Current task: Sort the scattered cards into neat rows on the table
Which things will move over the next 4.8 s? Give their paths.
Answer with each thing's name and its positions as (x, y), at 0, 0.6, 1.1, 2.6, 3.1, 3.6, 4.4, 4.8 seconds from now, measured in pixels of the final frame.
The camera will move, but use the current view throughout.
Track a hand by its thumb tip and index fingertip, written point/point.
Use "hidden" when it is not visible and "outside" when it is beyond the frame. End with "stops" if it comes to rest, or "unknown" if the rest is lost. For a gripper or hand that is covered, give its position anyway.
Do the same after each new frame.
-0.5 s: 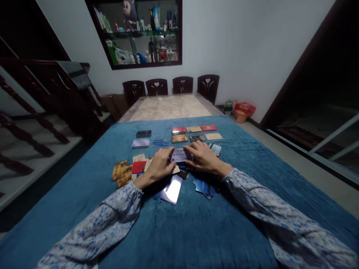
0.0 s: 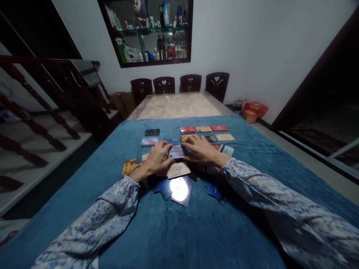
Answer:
light purple card: (177, 152) (158, 144) (150, 141) stops
left hand: (171, 159)/(173, 147) (152, 151)/(157, 143) (145, 147)/(150, 140) (143, 148)/(149, 144) (144, 149)/(149, 139) (139, 149)/(141, 140) (133, 164)/(127, 168) (132, 169)/(126, 171)
right hand: (185, 158)/(181, 147) (166, 151)/(166, 144) (159, 146)/(159, 143) (157, 147)/(154, 143) (157, 147)/(154, 142) (154, 146)/(153, 138) (139, 161)/(136, 156) (135, 165)/(135, 163)

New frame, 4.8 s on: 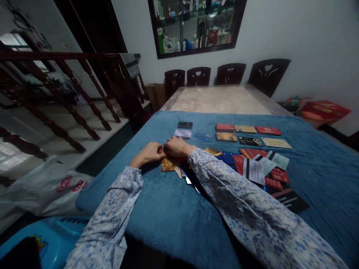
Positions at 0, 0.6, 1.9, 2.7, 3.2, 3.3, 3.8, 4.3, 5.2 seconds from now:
gold patterned card: (165, 155) (167, 151) (171, 150) (184, 144) (204, 139) (208, 138) (220, 134) (225, 133) (224, 134)
left hand: (164, 155)/(159, 155) (169, 156)/(163, 152) (168, 156)/(170, 150) (179, 151)/(182, 144) (198, 146)/(199, 141) (201, 144)/(201, 140) (212, 139)/(212, 136) (217, 138)/(218, 136) (215, 139)/(216, 138)
right hand: (167, 152)/(166, 150) (173, 148)/(173, 146) (181, 153)/(178, 148) (194, 148)/(192, 147) (215, 145)/(211, 142) (218, 144)/(214, 142) (230, 139)/(225, 138) (235, 138)/(230, 137) (233, 140)/(226, 136)

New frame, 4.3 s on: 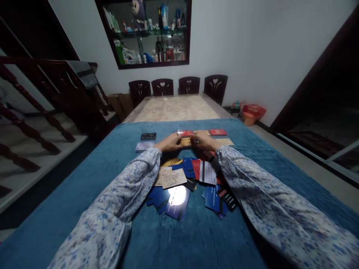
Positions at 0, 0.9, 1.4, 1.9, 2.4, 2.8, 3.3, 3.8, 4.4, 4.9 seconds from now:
gold patterned card: (128, 189) (128, 189) (128, 189) (128, 189) (128, 189) (128, 189) (128, 189) (128, 189) (128, 190) (129, 181)
left hand: (181, 147)/(181, 144) (179, 148)/(180, 147) (179, 147)/(182, 146) (179, 149)/(185, 138) (167, 143)/(169, 146) (154, 149)/(157, 152) (133, 162)/(136, 165) (122, 178)/(122, 182) (125, 181)/(121, 186) (128, 175)/(128, 180)
right hand: (195, 144)/(192, 144) (194, 146)/(189, 144) (195, 146)/(188, 145) (194, 146)/(188, 144) (190, 140)/(188, 141) (179, 144)/(176, 145) (157, 155)/(155, 156) (136, 171)/(135, 168) (130, 179)/(133, 175) (136, 168)/(138, 168)

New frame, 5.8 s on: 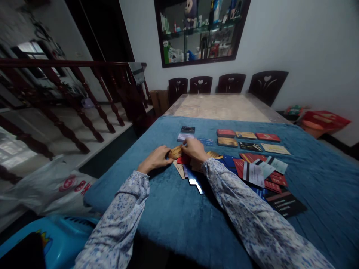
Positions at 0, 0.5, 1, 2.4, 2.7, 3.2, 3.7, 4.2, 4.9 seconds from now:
gold patterned card: (176, 152) (175, 154) (175, 154) (201, 142) (212, 141) (224, 138) stops
left hand: (173, 159)/(172, 156) (171, 160)/(172, 156) (172, 160)/(172, 156) (194, 147)/(196, 142) (205, 145)/(207, 141) (216, 143)/(218, 139) (219, 143)/(225, 137) (218, 142)/(219, 141) (217, 143)/(219, 141)
right hand: (183, 147)/(183, 145) (184, 157)/(181, 153) (184, 156)/(182, 154) (210, 150)/(208, 146) (223, 148)/(220, 145) (236, 145)/(232, 143) (238, 143)/(234, 142) (237, 144)/(231, 142) (235, 145)/(228, 142)

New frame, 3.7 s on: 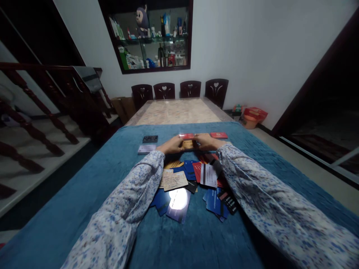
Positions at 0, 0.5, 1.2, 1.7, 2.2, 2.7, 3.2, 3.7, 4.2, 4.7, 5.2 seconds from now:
beige printed card: (175, 180) (175, 180) (175, 180) (175, 180) (175, 180) (175, 180) (174, 179) (173, 177) (174, 169) (173, 167) (174, 163)
left hand: (182, 150)/(187, 143) (181, 150)/(182, 148) (181, 150)/(183, 148) (178, 150)/(182, 146) (171, 160)/(175, 156) (165, 171)/(169, 169) (169, 187)/(167, 184) (168, 186)/(168, 185) (165, 173)/(166, 177) (162, 170)/(166, 171) (161, 168)/(166, 166)
right hand: (198, 147)/(195, 146) (197, 148)/(193, 147) (196, 149)/(191, 147) (194, 149)/(189, 144) (193, 152)/(188, 149) (187, 167)/(182, 165) (182, 186)/(180, 178) (182, 184)/(181, 179) (182, 172)/(180, 172) (184, 167)/(182, 168) (183, 163)/(182, 165)

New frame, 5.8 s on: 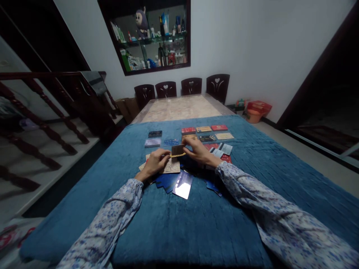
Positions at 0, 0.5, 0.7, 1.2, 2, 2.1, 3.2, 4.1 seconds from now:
beige printed card: (178, 151) (175, 154) (174, 153) (174, 154) (172, 152) (173, 152) (183, 150) (215, 135)
left hand: (168, 156)/(171, 155) (169, 154)/(171, 153) (168, 155)/(170, 155) (164, 156)/(167, 152) (165, 158)/(167, 147) (165, 158)/(167, 147) (176, 156)/(179, 148) (209, 140)/(210, 136)
right hand: (183, 148)/(180, 147) (175, 152)/(174, 153) (176, 152)/(174, 154) (184, 152)/(179, 148) (183, 155)/(177, 146) (182, 155)/(177, 146) (192, 153)/(187, 147) (225, 139)/(220, 136)

